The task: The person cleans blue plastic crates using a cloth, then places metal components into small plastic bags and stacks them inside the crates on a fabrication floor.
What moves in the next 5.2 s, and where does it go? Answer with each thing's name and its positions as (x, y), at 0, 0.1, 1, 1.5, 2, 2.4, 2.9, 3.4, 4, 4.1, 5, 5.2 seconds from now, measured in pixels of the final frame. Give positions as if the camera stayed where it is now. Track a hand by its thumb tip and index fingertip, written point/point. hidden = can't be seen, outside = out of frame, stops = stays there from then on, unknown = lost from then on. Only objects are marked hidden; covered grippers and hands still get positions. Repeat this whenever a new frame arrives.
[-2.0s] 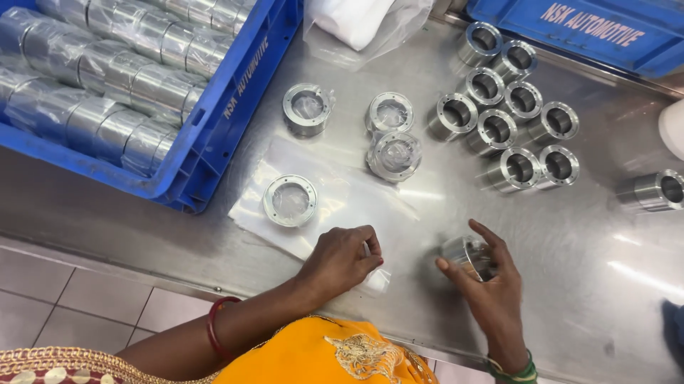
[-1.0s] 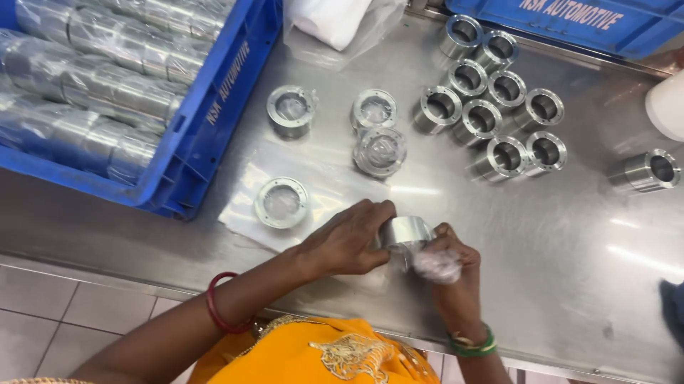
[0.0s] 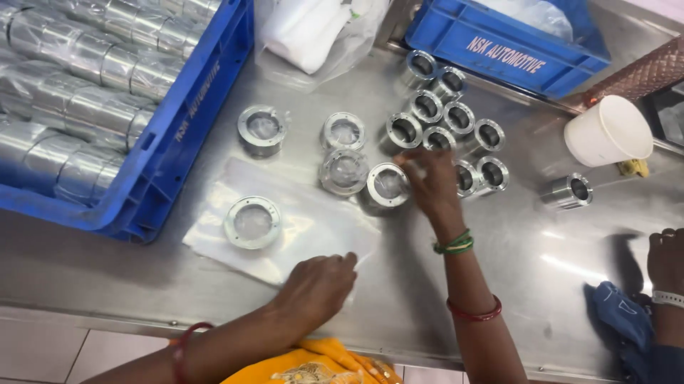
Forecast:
machined steel sleeve: (463, 179) (450, 177) (401, 220) (368, 248) (399, 254) (437, 192) (440, 173) (442, 194) hidden hidden hidden hidden
small clear plastic bag: hidden (338, 289) (354, 284) (396, 257) (397, 256) (437, 195) (442, 173) (445, 195) hidden hidden hidden hidden
blue crate filled with bagged metal parts: (91, 101) (91, 101) (91, 101) (91, 101) (91, 101) (91, 101) (91, 101) (91, 101) outside outside outside outside
left hand: (351, 279)/(346, 271) (340, 274)/(337, 274) (368, 247)/(355, 242) (350, 272)/(351, 233) (405, 278)/(383, 248) (370, 289)/(371, 262) (352, 284)/(347, 273) (389, 294)/(366, 274) outside outside outside outside
right hand: (399, 160)/(405, 161) (428, 165)/(452, 147) (377, 246)/(388, 228) (385, 271)/(388, 253) (379, 282)/(409, 248) (439, 179)/(438, 174) (445, 172)/(448, 166) (447, 178)/(439, 171) (264, 156)/(263, 148) (231, 153)/(229, 144) (202, 29)/(207, 32) (132, 23)/(143, 32)

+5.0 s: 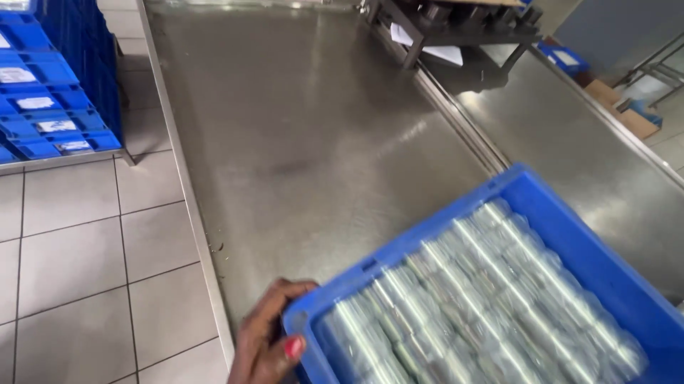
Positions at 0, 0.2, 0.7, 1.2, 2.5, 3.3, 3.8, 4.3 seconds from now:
blue crate filled with bagged metal parts: (481, 315) (458, 290) (378, 147) (338, 75) stops
left hand: (303, 339)/(314, 293) (265, 284)/(286, 255) (269, 353)/(228, 318) (259, 323)/(240, 285) outside outside outside (227, 303)/(237, 286)
right hand: (635, 352)/(630, 351) (607, 332)/(599, 335) (411, 150)/(409, 169) (242, 337)/(246, 303) (328, 331)/(313, 315) (449, 352)/(415, 360) outside unknown

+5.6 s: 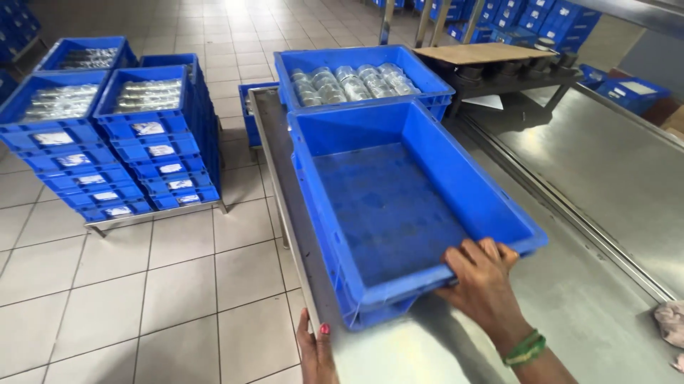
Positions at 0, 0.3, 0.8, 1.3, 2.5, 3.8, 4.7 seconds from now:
empty blue plastic crate: (398, 208) (382, 199) (441, 245) (408, 250) outside (451, 356) (433, 342)
stained pink rag: (672, 323) (672, 323) (672, 323) (640, 308) (519, 308) (391, 350) (392, 383)
left hand: (321, 326)/(302, 313) (323, 318)/(303, 303) (391, 359)/(389, 336) (371, 296)/(346, 275) outside (321, 284)/(328, 287) (335, 291)/(341, 292)
right hand: (434, 287)/(449, 265) (424, 273)/(435, 241) (538, 293)/(549, 270) (632, 299)/(644, 284) (518, 265)/(523, 259) (397, 374)/(365, 356) outside

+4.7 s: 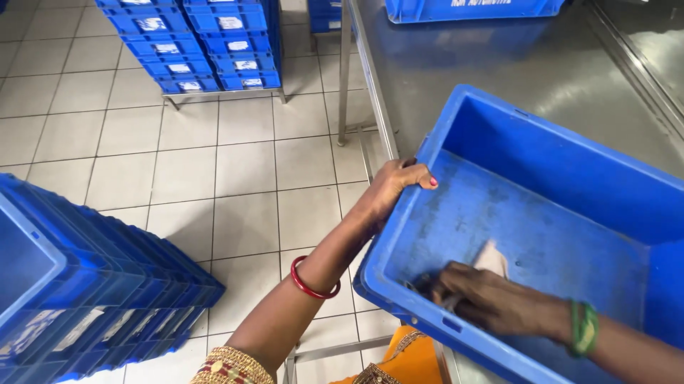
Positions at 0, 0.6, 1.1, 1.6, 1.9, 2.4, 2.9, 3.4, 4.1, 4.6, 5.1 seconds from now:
empty blue plastic crate: (529, 245) (529, 253) (549, 256) (572, 216) (567, 257) (527, 221) (522, 207) (553, 232) (577, 244) (530, 228) (513, 206)
stained pink rag: (465, 275) (459, 225) (514, 335) (487, 258) (436, 204) (574, 142) (635, 138) (526, 219) (575, 196) (621, 174) (459, 244)
left hand: (429, 180)/(429, 184) (429, 180)/(427, 189) (427, 181)/(433, 181) (393, 206)/(394, 164) (400, 280)/(391, 224) (402, 286)/(394, 243) (401, 301)/(387, 257) (403, 329)/(399, 285) (411, 344)/(404, 308) (392, 317)/(386, 269) (392, 281)/(378, 253)
right hand: (450, 311)/(434, 299) (424, 244)/(414, 226) (521, 361)/(501, 349) (514, 296)/(491, 273) (442, 205)/(444, 179) (608, 97)/(642, 64) (609, 147)/(643, 115) (515, 214)/(534, 211) (570, 171)/(579, 172) (609, 149)/(642, 153) (446, 238)/(465, 208)

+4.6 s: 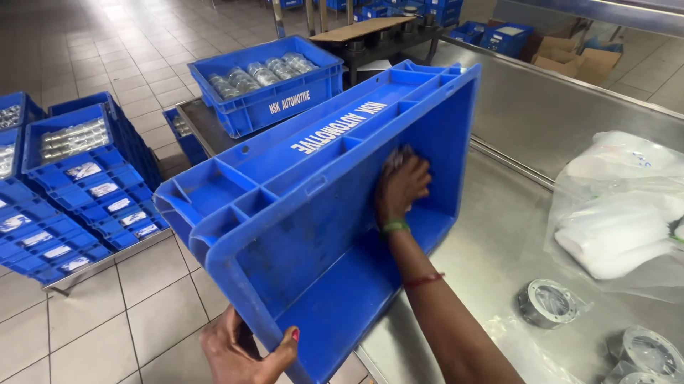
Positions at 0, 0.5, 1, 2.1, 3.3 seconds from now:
empty blue plastic crate: (331, 219) (316, 210) (335, 207) (339, 209) (324, 205)
stained pink rag: (393, 165) (339, 256) (322, 187) (391, 119) (467, 280)
left hand: (291, 331)/(272, 300) (277, 304)/(260, 291) (295, 303)/(279, 291) (303, 304)/(284, 289) (266, 239)/(269, 243)
right hand: (389, 154)/(407, 148) (335, 262)/(336, 233) (319, 204)/(326, 184) (379, 156)/(378, 128) (478, 257)/(463, 259)

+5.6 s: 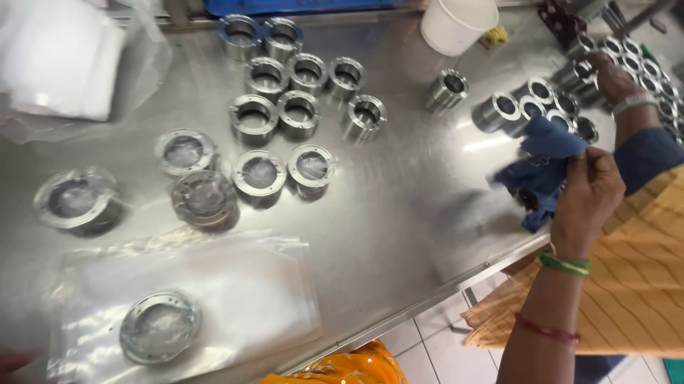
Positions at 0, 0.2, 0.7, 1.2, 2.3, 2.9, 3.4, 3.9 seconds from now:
dark blue cloth: (540, 171) (441, 165) outside outside outside (45, 275) (37, 268) outside
left hand: (62, 349)/(66, 338) (196, 310)/(188, 296) outside unknown
right hand: (573, 159)/(567, 153) (492, 135)/(467, 129) (43, 215)/(64, 226) outside outside outside outside outside

